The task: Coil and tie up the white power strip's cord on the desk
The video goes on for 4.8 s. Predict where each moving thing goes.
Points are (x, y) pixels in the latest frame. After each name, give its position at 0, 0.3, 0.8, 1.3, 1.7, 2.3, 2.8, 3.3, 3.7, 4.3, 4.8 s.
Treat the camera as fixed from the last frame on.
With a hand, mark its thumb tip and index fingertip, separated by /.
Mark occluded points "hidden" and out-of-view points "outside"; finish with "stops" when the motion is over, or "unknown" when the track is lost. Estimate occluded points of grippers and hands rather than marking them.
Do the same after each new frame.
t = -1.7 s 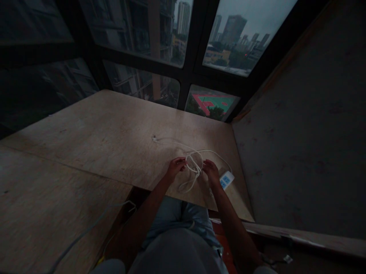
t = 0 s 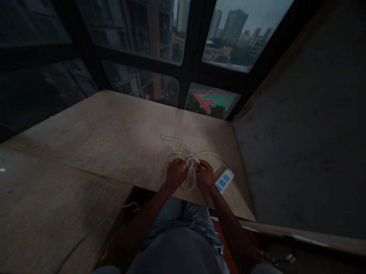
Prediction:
left hand: (187, 166)/(186, 164) (194, 167)/(193, 167) (174, 183)/(175, 183) (192, 172)/(191, 168) (188, 177)/(190, 174) (168, 163)/(169, 158) (162, 142)/(167, 137) (173, 145)/(178, 141) (172, 148)/(171, 145) (172, 141)/(171, 138) (197, 132)/(200, 130)
right hand: (198, 163)/(196, 161) (198, 162)/(196, 160) (201, 159)/(198, 158) (198, 161)/(196, 160) (200, 160)/(197, 159) (198, 162)/(197, 160) (199, 171)/(196, 162) (196, 175)/(192, 163) (197, 174)/(193, 164) (199, 171)/(199, 159) (196, 173)/(194, 160)

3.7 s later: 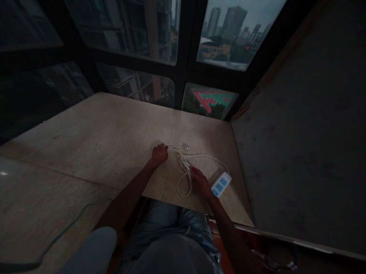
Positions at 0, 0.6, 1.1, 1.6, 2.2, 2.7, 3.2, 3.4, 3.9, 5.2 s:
white power strip with cord: (184, 164) (186, 164) (190, 164) (197, 164) (198, 167) (201, 163) (197, 164) (194, 165) (191, 166) (190, 171)
left hand: (167, 152)/(167, 148) (167, 144)/(167, 141) (191, 136)/(194, 133) (203, 139)/(206, 138) (208, 143)/(211, 142) (190, 168)/(190, 165) (190, 167)/(191, 163) (189, 172)/(191, 168) (187, 176)/(188, 169) (186, 176)/(185, 172)
right hand: (193, 178)/(188, 168) (195, 175)/(195, 163) (192, 178)/(190, 164) (221, 170)/(218, 169) (211, 151)/(208, 149) (226, 148)/(224, 153) (211, 163)/(211, 169) (202, 167)/(202, 170) (195, 166)/(198, 165) (191, 171)/(191, 170)

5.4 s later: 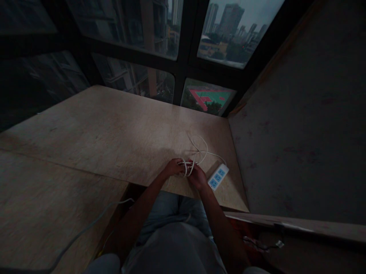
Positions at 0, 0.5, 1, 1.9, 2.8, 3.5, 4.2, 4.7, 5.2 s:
left hand: (188, 168)/(186, 167) (183, 165)/(184, 167) (164, 159)/(167, 160) (139, 148)/(139, 149) (156, 159)/(156, 159) (152, 165)/(150, 166) (155, 173)/(159, 170) (158, 158)/(169, 156) (168, 156)/(167, 155)
right hand: (191, 164)/(190, 162) (182, 167)/(181, 169) (197, 159)/(196, 164) (199, 165)/(197, 170) (208, 167)/(207, 163) (212, 175)/(216, 168) (201, 176)/(198, 169) (201, 172)/(197, 167) (200, 170)/(196, 169)

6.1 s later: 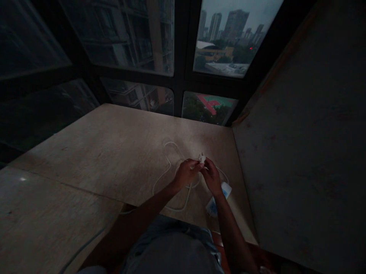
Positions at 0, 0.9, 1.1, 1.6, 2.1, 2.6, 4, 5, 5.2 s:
white power strip with cord: (194, 166) (198, 175) (198, 176) (194, 182) (193, 179) (193, 179) (192, 172) (193, 176) (193, 179)
left hand: (203, 165)/(203, 167) (184, 178)/(186, 175) (188, 169)/(189, 166) (188, 167)/(191, 167) (173, 172)/(173, 169) (176, 179)/(173, 174) (169, 170)/(165, 169) (177, 174)/(176, 171) (181, 173)/(179, 171)
right hand: (201, 168)/(201, 158) (237, 168)/(228, 163) (232, 172)/(221, 169) (238, 171)/(233, 175) (266, 173)/(257, 169) (291, 190)/(285, 181) (232, 184)/(244, 182) (237, 185)/(236, 185) (228, 190)/(227, 187)

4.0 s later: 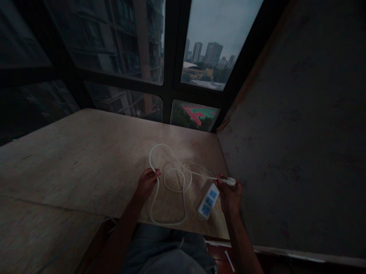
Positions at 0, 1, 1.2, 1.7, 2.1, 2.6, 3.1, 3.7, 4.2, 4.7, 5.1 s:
white power strip with cord: (182, 174) (183, 177) (184, 180) (187, 186) (184, 185) (184, 176) (181, 176) (182, 182) (181, 192) (182, 192) (183, 195)
left hand: (159, 173)/(154, 173) (168, 177)/(166, 174) (172, 175)/(169, 174) (177, 173)/(176, 175) (172, 170)/(171, 169) (170, 174)/(174, 172) (170, 179)/(169, 175) (182, 171)/(176, 175) (183, 160)/(184, 156) (182, 158)/(183, 156) (189, 160)/(187, 157)
right hand: (220, 181)/(231, 179) (225, 182)/(224, 182) (217, 188)/(217, 185) (214, 186)/(200, 181) (210, 188)/(200, 183) (176, 198)/(173, 188) (172, 200)/(169, 189) (192, 182)/(195, 167) (182, 187)/(179, 168) (185, 181)/(184, 170) (188, 184)/(187, 184)

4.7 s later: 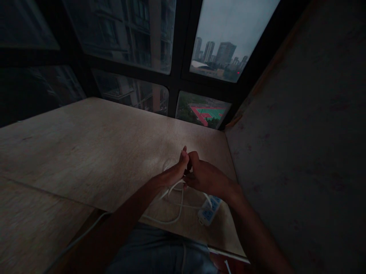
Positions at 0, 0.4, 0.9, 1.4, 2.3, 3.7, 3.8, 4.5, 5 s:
white power strip with cord: (181, 190) (182, 193) (185, 193) (187, 179) (185, 169) (180, 192) (181, 188) (189, 170) (187, 168)
left hand: (184, 150)/(186, 149) (192, 151)/(190, 151) (200, 155)/(198, 152) (179, 170)/(181, 168) (168, 172)/(169, 172) (168, 160)/(169, 166) (169, 162)/(172, 165) (172, 175)/(181, 180) (188, 184)/(181, 170)
right hand: (186, 177)/(185, 164) (189, 181)/(187, 181) (193, 179)/(192, 178) (202, 167)/(203, 169) (212, 169)/(209, 174) (197, 185)/(193, 191) (199, 184)/(196, 189) (205, 175)/(204, 177) (196, 179)/(191, 172)

